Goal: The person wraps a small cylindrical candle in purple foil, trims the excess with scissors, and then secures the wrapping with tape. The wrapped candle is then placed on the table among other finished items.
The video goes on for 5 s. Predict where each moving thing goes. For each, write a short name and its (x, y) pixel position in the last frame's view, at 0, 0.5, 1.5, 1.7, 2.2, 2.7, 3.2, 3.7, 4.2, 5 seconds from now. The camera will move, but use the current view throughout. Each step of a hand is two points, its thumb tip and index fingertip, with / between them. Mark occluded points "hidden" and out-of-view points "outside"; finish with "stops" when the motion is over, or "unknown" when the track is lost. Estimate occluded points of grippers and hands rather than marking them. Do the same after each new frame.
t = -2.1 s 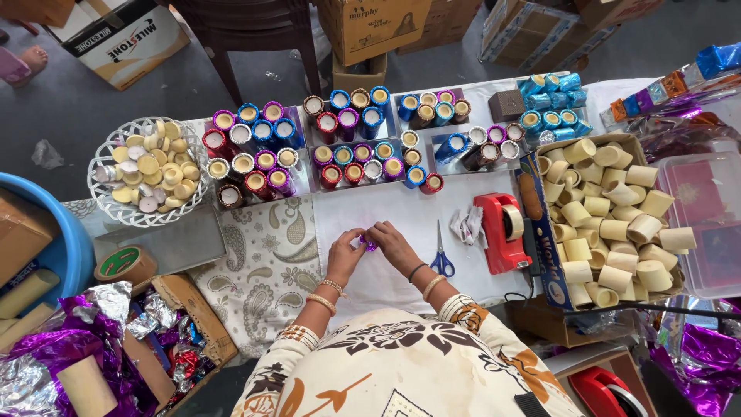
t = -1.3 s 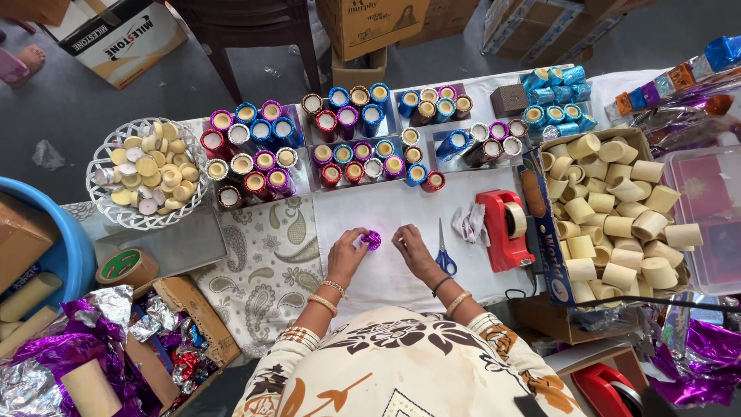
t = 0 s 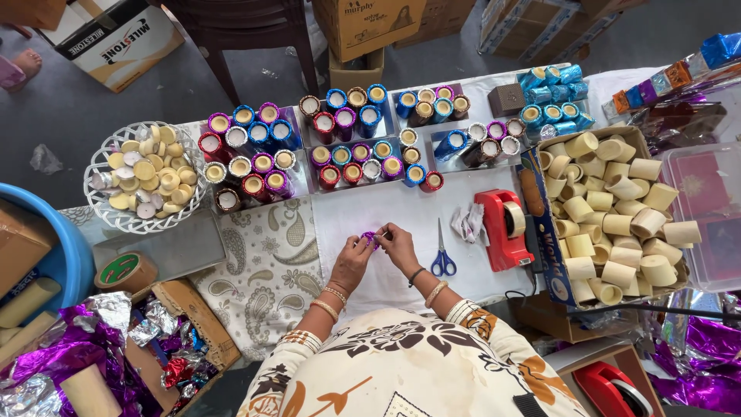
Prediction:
left hand: (364, 253)/(373, 240) (364, 254)/(374, 240) (368, 255)/(373, 242) (367, 256)/(373, 243) (368, 258)/(374, 240) (375, 241)/(365, 222) (368, 253)/(358, 226) (369, 259)/(372, 241) (362, 256)/(371, 238) (373, 233)/(371, 232)
right hand: (375, 235)/(378, 236) (378, 234)/(381, 231) (378, 235)/(376, 232) (378, 236)/(376, 232) (381, 231)/(377, 231) (386, 237)/(384, 232) (380, 246)/(375, 231) (381, 254)/(378, 244) (380, 255)/(377, 240) (384, 248)/(383, 236)

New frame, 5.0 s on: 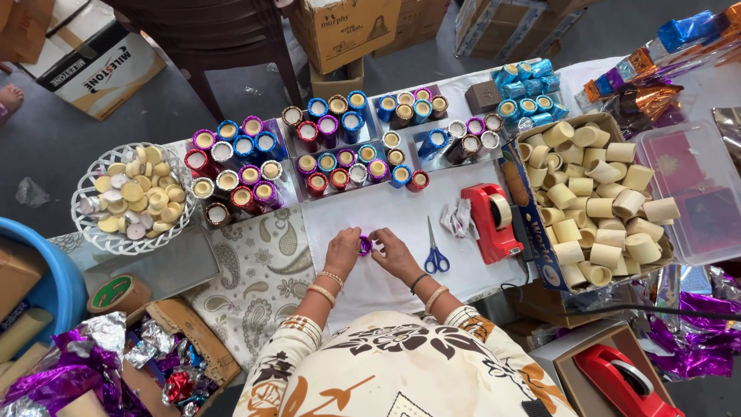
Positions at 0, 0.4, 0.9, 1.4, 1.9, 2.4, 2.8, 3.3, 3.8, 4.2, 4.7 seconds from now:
left hand: (359, 239)/(357, 237) (357, 236)/(356, 236) (359, 256)/(360, 246) (358, 255)/(358, 247) (357, 256)/(358, 247) (353, 255)/(356, 244) (354, 253)/(354, 245) (353, 259)/(355, 244) (352, 254)/(355, 246) stops

